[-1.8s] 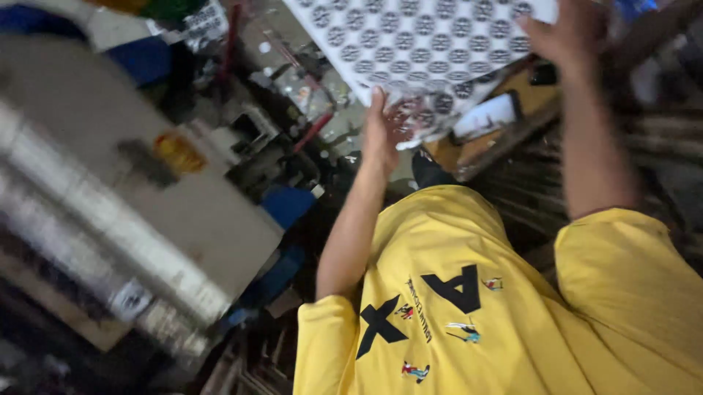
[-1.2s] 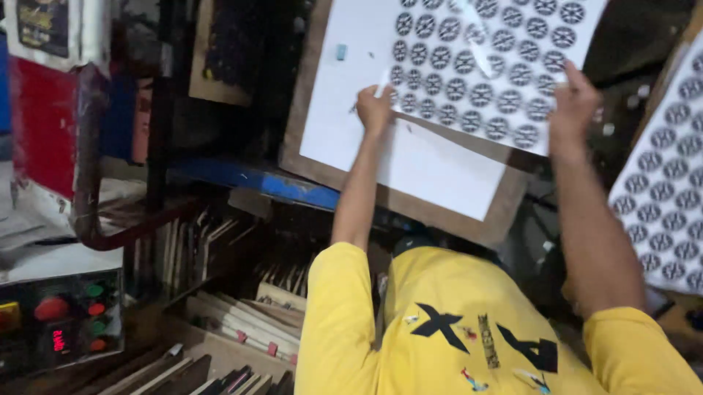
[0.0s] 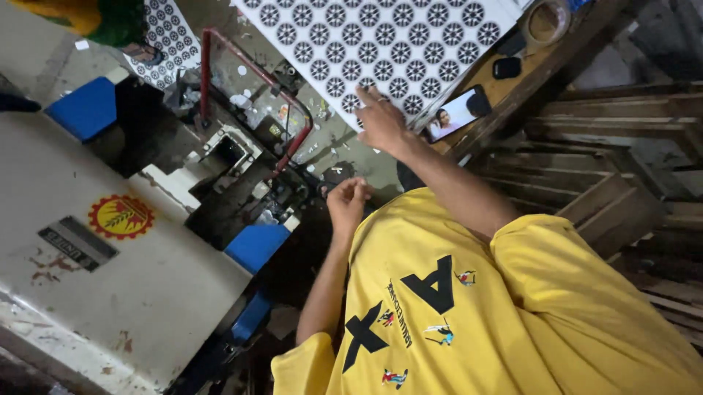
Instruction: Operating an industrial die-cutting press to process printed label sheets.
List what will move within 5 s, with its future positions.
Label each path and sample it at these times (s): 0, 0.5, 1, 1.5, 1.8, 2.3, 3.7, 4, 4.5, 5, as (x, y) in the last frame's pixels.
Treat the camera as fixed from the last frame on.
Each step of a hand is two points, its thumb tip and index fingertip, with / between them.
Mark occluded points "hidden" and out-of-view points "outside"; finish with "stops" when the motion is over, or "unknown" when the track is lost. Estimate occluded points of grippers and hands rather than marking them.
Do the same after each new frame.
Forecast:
white sheet of black wheel labels: (379, 44) (362, 59) (216, 157) (168, 207) (82, 256) hidden hidden hidden hidden hidden
white sheet of black wheel labels: hidden hidden (373, 44) (373, 44) (373, 44) (373, 44) (179, 185) (172, 214) hidden hidden
left hand: (363, 182)/(365, 180) (357, 133)/(363, 133) (209, 236)/(222, 232) (188, 258)/(195, 259) (159, 309)/(164, 303) (353, 183)/(352, 177) (189, 248)/(193, 250) (195, 269)/(191, 275) outside (520, 366)/(534, 358)
right hand: (365, 136)/(359, 114) (381, 105)/(387, 89) (307, 107)/(292, 88) (207, 187)/(201, 183) (245, 174)/(229, 169) (364, 127)/(357, 107) (234, 178)/(219, 160) (230, 209)/(218, 201) (352, 137)/(347, 110) (374, 131)/(370, 115)

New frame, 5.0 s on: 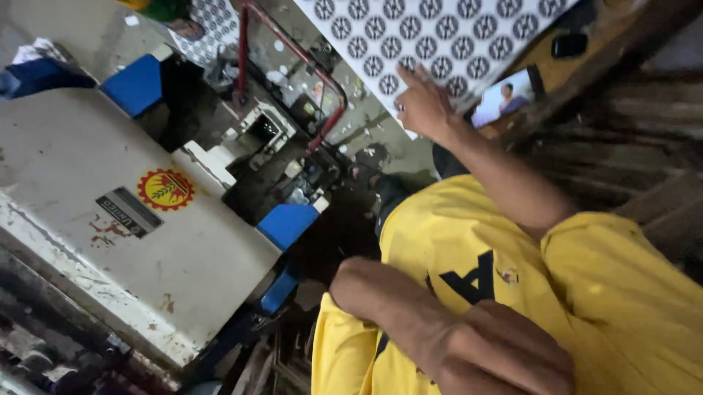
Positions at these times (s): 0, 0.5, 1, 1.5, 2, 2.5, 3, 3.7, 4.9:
white sheet of black wheel labels: (423, 38) (411, 6) (232, 95) (266, 56) (374, 35) (345, 29) (348, 60) (215, 148) hidden
left hand: outside (409, 110)/(416, 107) (228, 218)/(243, 210) (260, 238)/(269, 227) (382, 189)/(380, 186) (317, 164)/(339, 160) (297, 143)/(304, 138) (213, 221)/(220, 223) (378, 152)/(387, 153)
right hand: (404, 118)/(400, 101) (484, 53)/(499, 11) (306, 92)/(292, 70) (331, 52)/(311, 20) outside (472, 26)/outside (446, 79)/(443, 66) (259, 156)/(247, 139) (387, 117)/(389, 121)

